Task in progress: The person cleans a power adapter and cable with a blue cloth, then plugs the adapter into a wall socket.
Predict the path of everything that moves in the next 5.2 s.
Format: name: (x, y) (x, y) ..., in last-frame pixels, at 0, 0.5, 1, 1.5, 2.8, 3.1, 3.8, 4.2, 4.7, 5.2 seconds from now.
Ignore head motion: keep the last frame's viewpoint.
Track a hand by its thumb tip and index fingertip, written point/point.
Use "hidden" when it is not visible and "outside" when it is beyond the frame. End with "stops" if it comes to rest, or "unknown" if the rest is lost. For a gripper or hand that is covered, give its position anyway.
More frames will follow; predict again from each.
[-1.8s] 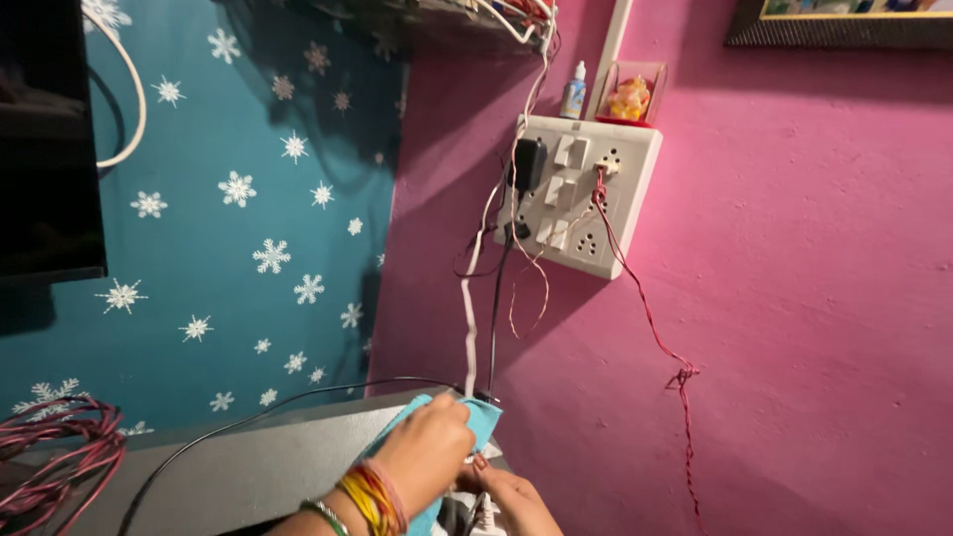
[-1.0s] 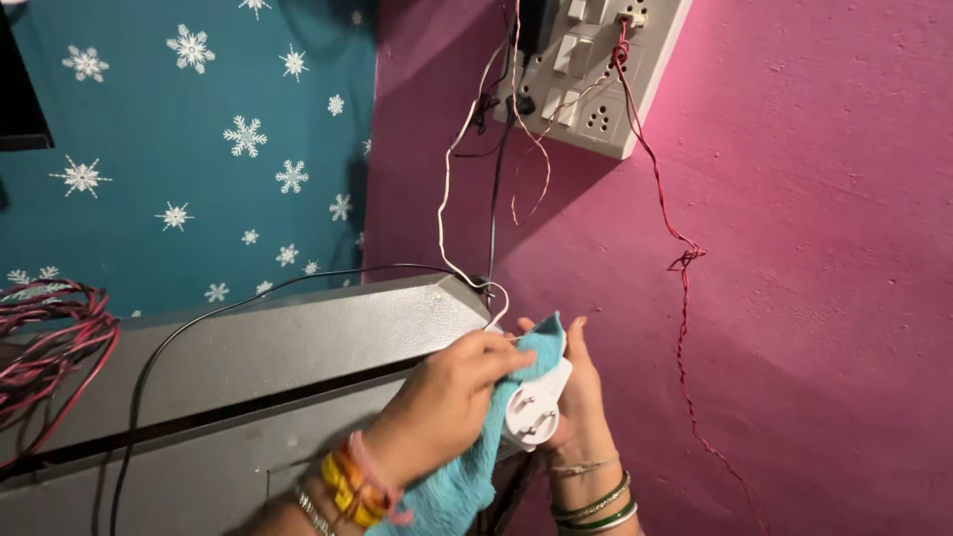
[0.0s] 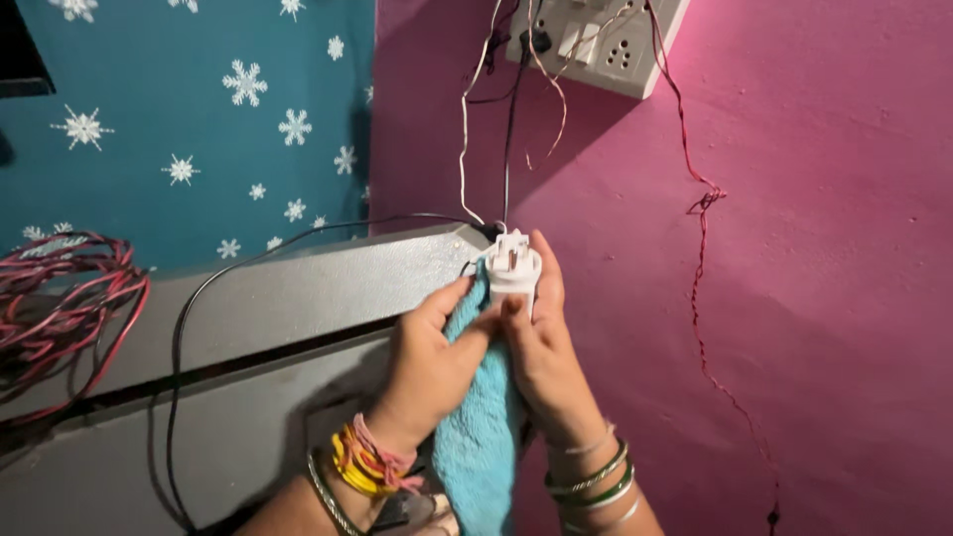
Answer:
blue cloth: (481, 424) (492, 411) (538, 420) (466, 484) (454, 453) outside outside outside outside outside
white power adapter with cable: (512, 275) (552, 319) (519, 371) (540, 406) (502, 425) (491, 413) (519, 400) (527, 411) (560, 403) (527, 423)
left hand: (502, 312)/(495, 279) (482, 391)/(497, 343) (489, 473)/(515, 414) (457, 464)/(478, 394) (499, 520)/(482, 437) (462, 459)/(463, 395) (452, 475)/(458, 426) (484, 469)/(480, 431) (509, 494)/(506, 470) (497, 476)/(490, 449)
right hand: (538, 288)/(532, 235) (584, 318)/(520, 311) (615, 390)/(512, 357) (611, 408)/(521, 376) (461, 481)/(472, 385) (466, 462)/(496, 368) (551, 407)/(528, 353) (596, 393)/(514, 364) (604, 397)/(518, 381) (578, 422)/(521, 399)

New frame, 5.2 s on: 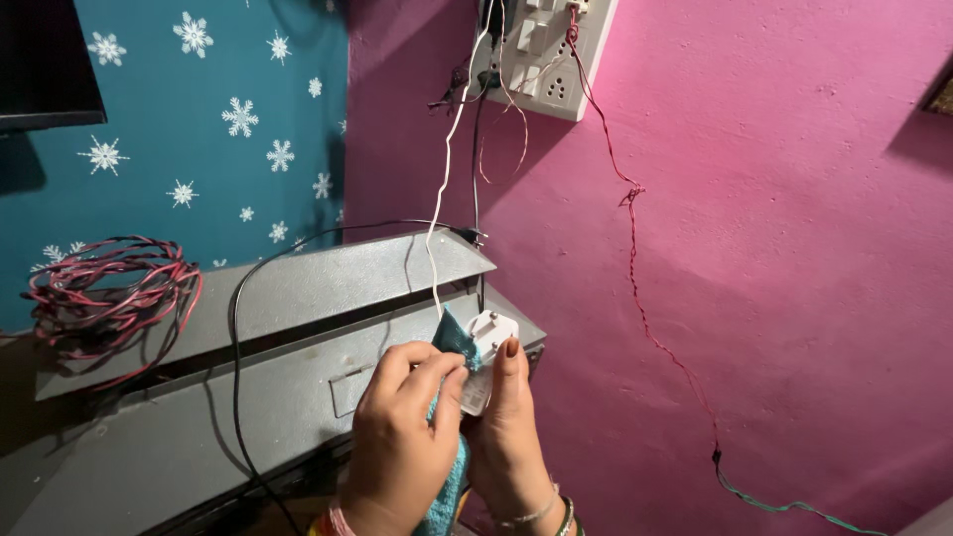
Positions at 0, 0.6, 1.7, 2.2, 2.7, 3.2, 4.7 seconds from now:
blue cloth: (454, 454) (461, 450) (398, 380) (410, 407) (397, 378) (375, 338) (469, 300)
white power adapter with cable: (485, 354) (503, 354) (517, 343) (450, 363) (436, 344) (490, 290) (505, 274)
left hand: (464, 382)/(458, 364) (466, 393)/(458, 376) (361, 303)/(373, 297) (430, 301)/(430, 297) (420, 290)/(426, 288) (376, 233)/(384, 236) (518, 312)/(476, 257)
right hand: (520, 344)/(481, 342) (534, 343)/(501, 333) (568, 319)/(501, 318) (481, 314)/(436, 329) (457, 304)/(432, 304) (467, 303)/(494, 269) (479, 296)/(549, 254)

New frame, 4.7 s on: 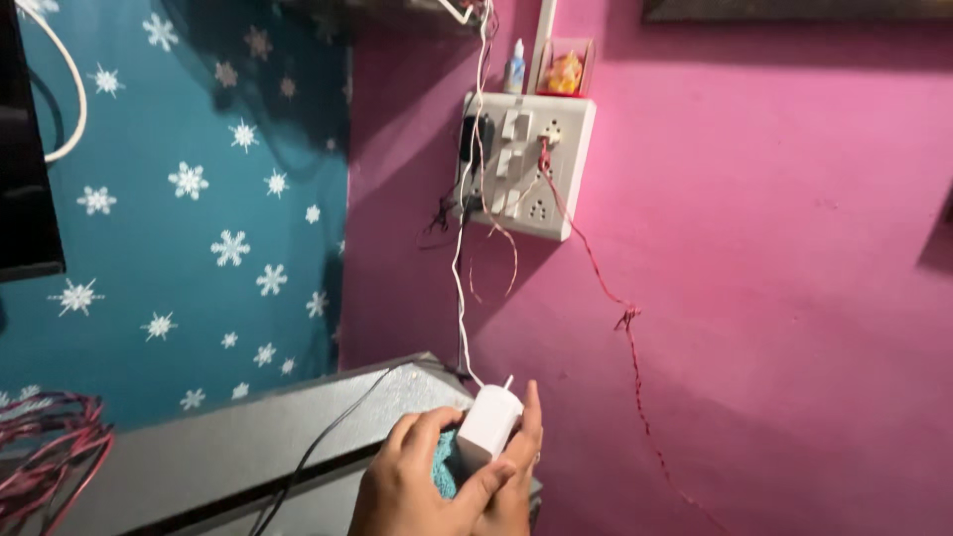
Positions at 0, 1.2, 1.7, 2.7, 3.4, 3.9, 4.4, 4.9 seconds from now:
blue cloth: (444, 465) (498, 356) (509, 353) (508, 351) (498, 325) (507, 315) (491, 341) (487, 367)
white power adapter with cable: (488, 424) (528, 238) (539, 235) (529, 246) (526, 203) (514, 214) (502, 216) (506, 243)
left hand: (502, 479)/(453, 408) (526, 251)/(504, 238) (534, 252)/(516, 230) (508, 237)/(509, 255) (527, 215)/(501, 201) (521, 226)/(501, 224) (514, 226)/(495, 221) (510, 318)/(482, 282)
right hand: (462, 451)/(540, 393) (530, 318)/(535, 281) (530, 329)/(538, 285) (561, 331)/(557, 300) (589, 333)/(583, 312) (606, 350)/(606, 342) (600, 362)/(599, 351) (558, 335)/(556, 324)

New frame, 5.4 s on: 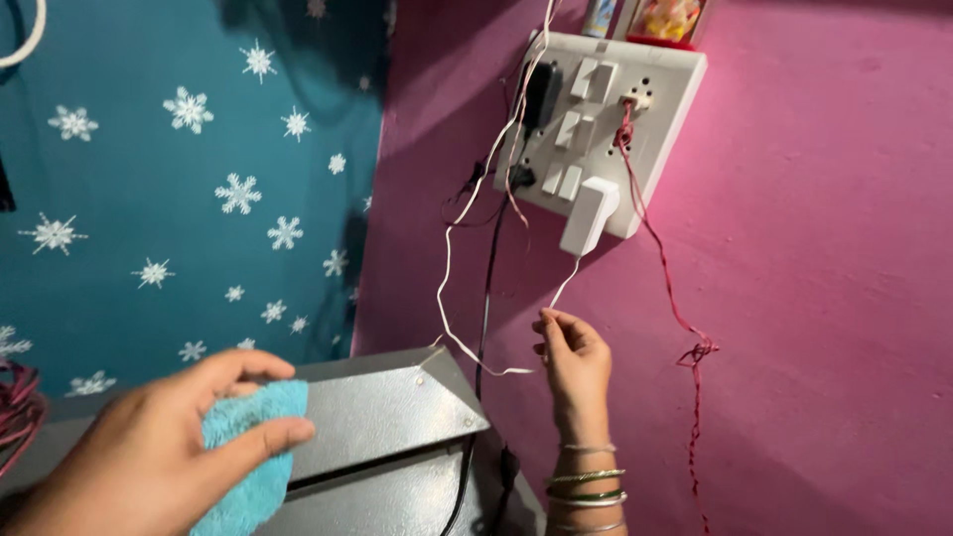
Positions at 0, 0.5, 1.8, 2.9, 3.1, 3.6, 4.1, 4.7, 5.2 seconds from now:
blue cloth: (253, 454) (323, 453) (421, 316) outside outside outside outside outside (150, 520)
thin pink-and-white twisted wire: (509, 191) (509, 191) (483, 66) (483, 342) (488, 371) (517, 503) (458, 402) (435, 358) (461, 398)
left hand: (298, 439)/(278, 388) (358, 414)/(320, 373) (439, 189)/(454, 186) outside outside outside outside outside/(379, 514) (7, 379)/(12, 366)
right hand: (547, 320)/(540, 314) (492, 297)/(515, 290) (481, 371)/(479, 343) (449, 517)/(440, 473) (462, 524)/(508, 457) outside outside outside outside

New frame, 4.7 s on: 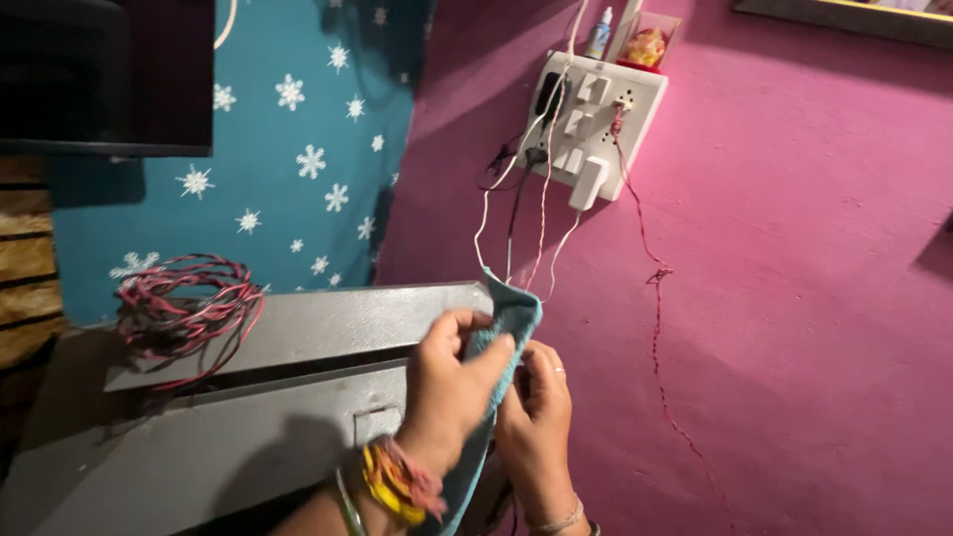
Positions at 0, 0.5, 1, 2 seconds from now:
blue cloth: (488, 387) (394, 309) (522, 453) (465, 453)
thin pink-and-white twisted wire: (541, 231) (545, 255) (564, 256) (506, 266)
left hand: (506, 341)/(492, 327) (347, 229)/(334, 229) (534, 399)/(538, 357) (493, 354)/(500, 341)
right hand: (501, 375)/(504, 350) (581, 362)/(572, 347) (584, 368)/(579, 353) (600, 354)/(596, 350)

